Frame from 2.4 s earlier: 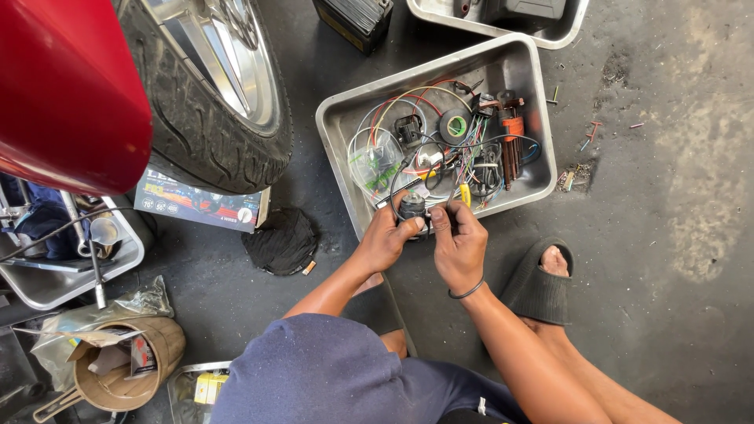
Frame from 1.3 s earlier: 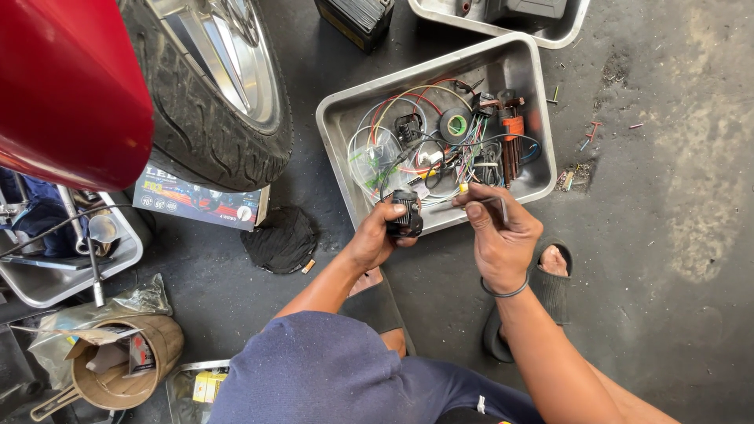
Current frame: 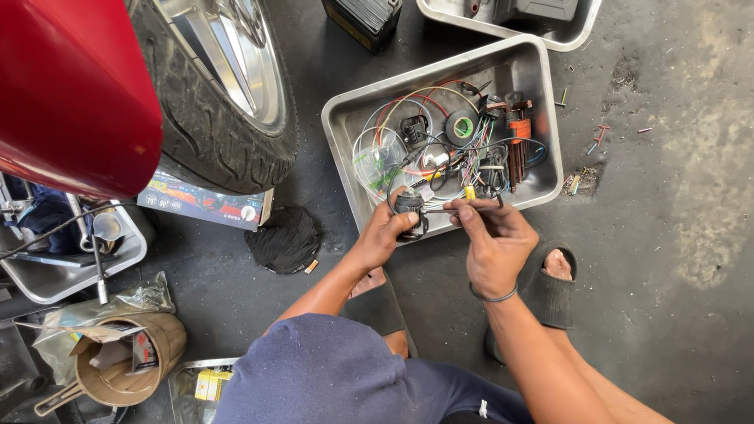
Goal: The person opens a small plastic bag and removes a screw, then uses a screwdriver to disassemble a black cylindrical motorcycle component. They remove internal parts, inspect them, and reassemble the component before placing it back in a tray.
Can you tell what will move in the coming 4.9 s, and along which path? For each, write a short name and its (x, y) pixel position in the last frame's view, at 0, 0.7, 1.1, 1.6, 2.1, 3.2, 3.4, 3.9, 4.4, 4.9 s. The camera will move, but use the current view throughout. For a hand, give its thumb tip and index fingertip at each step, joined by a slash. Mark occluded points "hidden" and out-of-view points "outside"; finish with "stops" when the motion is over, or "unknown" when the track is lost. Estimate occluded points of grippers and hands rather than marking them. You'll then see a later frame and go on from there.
black cylindrical LED lamp with cable: (409, 213) (406, 211) (406, 208) (404, 210) (407, 214) (407, 215) (405, 211) (413, 216) (425, 219) (416, 228)
long L-shaped hex key: (457, 210) (463, 217) (462, 214) (458, 216) (460, 224) (458, 222) (461, 212) (451, 235) (441, 257) (427, 267)
left hand: (411, 214)/(418, 201) (417, 220)/(412, 207) (416, 215)/(413, 207) (412, 218)/(408, 207) (416, 227)/(413, 211) (413, 223)/(414, 212) (411, 216)/(412, 209) (429, 230)/(409, 213) (440, 244)/(414, 211) (434, 252)/(408, 205)
right hand: (462, 205)/(468, 202) (490, 209)/(489, 232) (499, 207)/(493, 199) (489, 213)/(493, 240) (491, 224)/(494, 249) (490, 216)/(483, 217) (518, 195)/(501, 202) (436, 231)/(440, 194) (446, 207)/(424, 182) (436, 212)/(411, 196)

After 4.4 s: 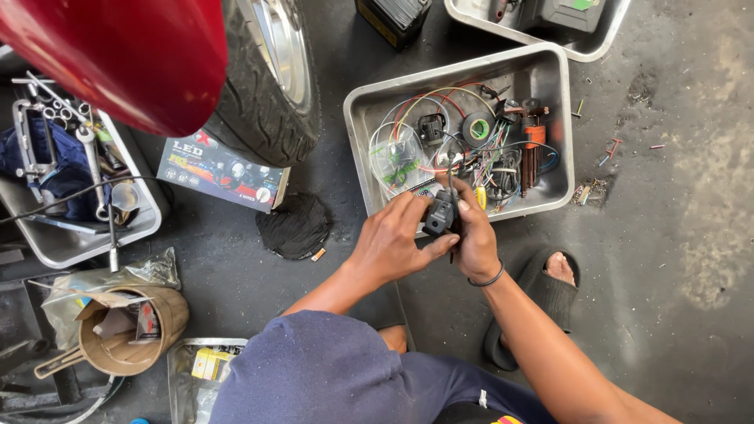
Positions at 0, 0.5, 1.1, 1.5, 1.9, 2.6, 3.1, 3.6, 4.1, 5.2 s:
black cylindrical LED lamp with cable: (441, 213) (431, 220) (434, 211) (451, 202) (441, 219) (435, 219) (432, 222) (435, 229) (447, 234) (457, 224)
long L-shaped hex key: (452, 252) (439, 259) (428, 259) hidden hidden hidden hidden hidden hidden hidden
small silver screw: hidden hidden hidden hidden (399, 198) (408, 208) (408, 209) (409, 211) (421, 216) (427, 217)
left hand: (454, 237)/(430, 203) (447, 245)/(425, 197) (442, 231)/(423, 194) (397, 205)/(408, 183) (374, 177)/(419, 167) (394, 192)/(423, 171) (403, 207)/(421, 173) (411, 213)/(419, 177) (420, 216)/(420, 204) (417, 224)/(422, 211)
right hand: (462, 204)/(441, 179) (453, 205)/(429, 190) (456, 203)/(441, 187) (473, 188)/(450, 176) (420, 216)/(426, 202) (412, 212)/(422, 206) (414, 211)/(420, 213) (415, 216)/(418, 218) (420, 221)/(426, 221) (428, 220)/(435, 215)

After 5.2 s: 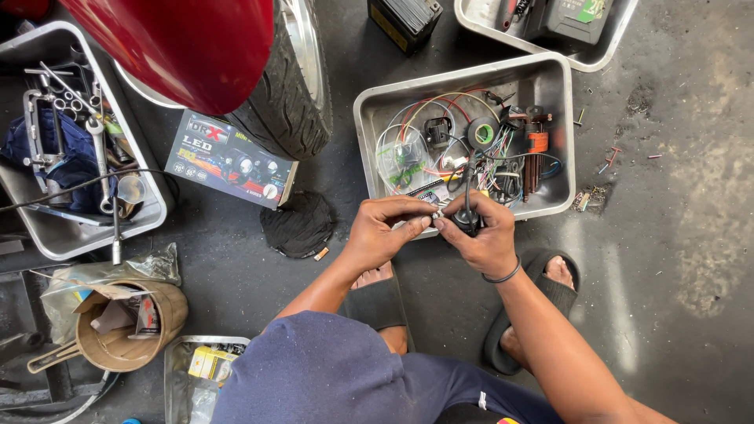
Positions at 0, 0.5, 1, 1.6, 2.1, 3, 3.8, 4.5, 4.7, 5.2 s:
black cylindrical LED lamp with cable: (467, 221) (447, 235) (426, 210) (496, 191) (546, 211) (538, 222) (567, 210) (571, 211) (569, 204) (564, 201)
long L-shaped hex key: hidden hidden hidden (502, 253) (529, 257) hidden hidden (540, 249) (543, 245) (544, 244)
small silver screw: (437, 214) (424, 231) (400, 214) (506, 262) (592, 252) (530, 239) hidden hidden hidden (454, 201)
left hand: (428, 220)/(433, 208) (422, 233)/(425, 226) (396, 215)/(396, 206) (496, 259)/(517, 246) (574, 248)/(606, 247) (525, 233)/(531, 219) (585, 247)/(545, 238) (616, 270)/(557, 211) (449, 198)/(436, 177) (450, 216)/(482, 194)
right hand: (438, 218)/(445, 213) (420, 229)/(422, 219) (422, 178)/(410, 181) (528, 181)/(484, 151) (584, 185)/(514, 146) (572, 201)/(522, 170) (613, 211)/(572, 164) (626, 209)/(586, 164) (620, 195)/(582, 154) (613, 187)/(571, 151)

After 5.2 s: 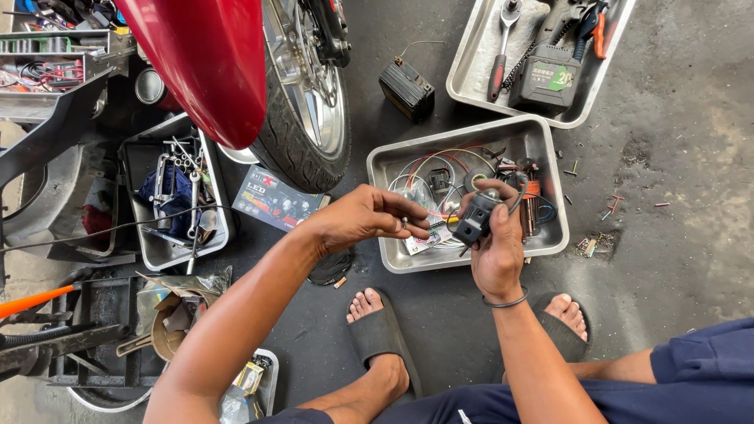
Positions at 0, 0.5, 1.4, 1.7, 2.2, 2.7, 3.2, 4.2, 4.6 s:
black cylindrical LED lamp with cable: (476, 218) (476, 228) (452, 248) (466, 247) (470, 243) (471, 244) (468, 247) (463, 247) (458, 244)
small silver screw: (404, 220) (441, 208) (429, 208) (425, 208) (426, 210) (428, 211) (430, 213) (427, 211) (424, 202)
left hand: (400, 231)/(428, 217) (423, 203)/(431, 188) (412, 228)/(417, 206) (415, 208)/(426, 194) (400, 211)/(416, 196) (409, 209)/(413, 200) (429, 219)/(428, 206) (430, 216)/(430, 200) (426, 208)/(429, 199)
right hand: (505, 206)/(481, 182) (474, 220)/(459, 196) (435, 252)/(420, 214) (456, 243)/(433, 205) (465, 242)/(442, 205) (467, 242)/(443, 204) (466, 244)/(441, 208) (459, 244)/(435, 201) (456, 238)/(433, 197)

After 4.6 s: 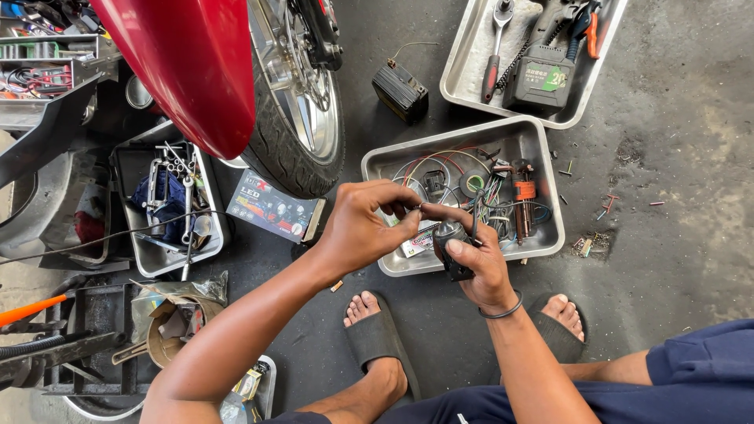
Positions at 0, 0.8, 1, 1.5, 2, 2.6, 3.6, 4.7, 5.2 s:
black cylindrical LED lamp with cable: (454, 250) (462, 247) (462, 248) (462, 236) (454, 242) (451, 245) (456, 232) (447, 245) (450, 262)
left hand: (420, 214)/(423, 206) (419, 207)/(436, 195) (424, 209)/(438, 197) (437, 224)/(447, 217) (452, 243)/(461, 243) (447, 243)/(450, 238) (443, 231)/(447, 219) (434, 235)/(454, 239) (443, 248)/(451, 248)
right hand: (451, 244)/(428, 202) (463, 240)/(434, 205) (462, 240)/(434, 205) (463, 222)/(440, 194) (476, 220)/(447, 202) (473, 228)/(447, 206) (465, 228)/(463, 186) (457, 220)/(433, 194) (453, 231)/(434, 246)

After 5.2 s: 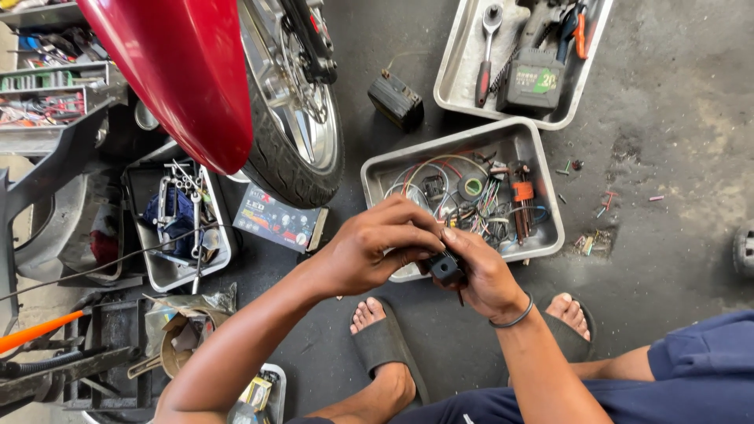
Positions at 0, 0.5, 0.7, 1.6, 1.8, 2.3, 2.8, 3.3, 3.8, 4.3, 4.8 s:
black cylindrical LED lamp with cable: (444, 264) (449, 272) (445, 267) (436, 251) (442, 245) (427, 226) (405, 242) (409, 253) (396, 246) (385, 243) (373, 255)
long L-shaped hex key: (459, 296) (461, 305) (459, 303) (445, 296) (445, 295) (472, 270) (508, 236) (475, 252) (459, 247) (428, 252) (416, 266)
left hand: (432, 249)/(439, 248) (438, 259)/(447, 256) (435, 260)/(437, 248) (432, 279)/(433, 233) (438, 291)/(439, 212) (410, 236)/(416, 195) (403, 256)/(427, 217) (416, 278)/(433, 235) (413, 276)/(418, 235) (404, 272)/(404, 226) (388, 294)/(395, 244)
right hand: (446, 234)/(428, 249) (443, 238)/(438, 263) (443, 232)/(429, 253) (443, 216)/(421, 235) (455, 209)/(418, 222) (465, 228)/(454, 221) (527, 237)/(508, 204) (509, 248)/(486, 223) (473, 251)/(473, 228) (443, 251)/(435, 247) (423, 273)/(425, 276)

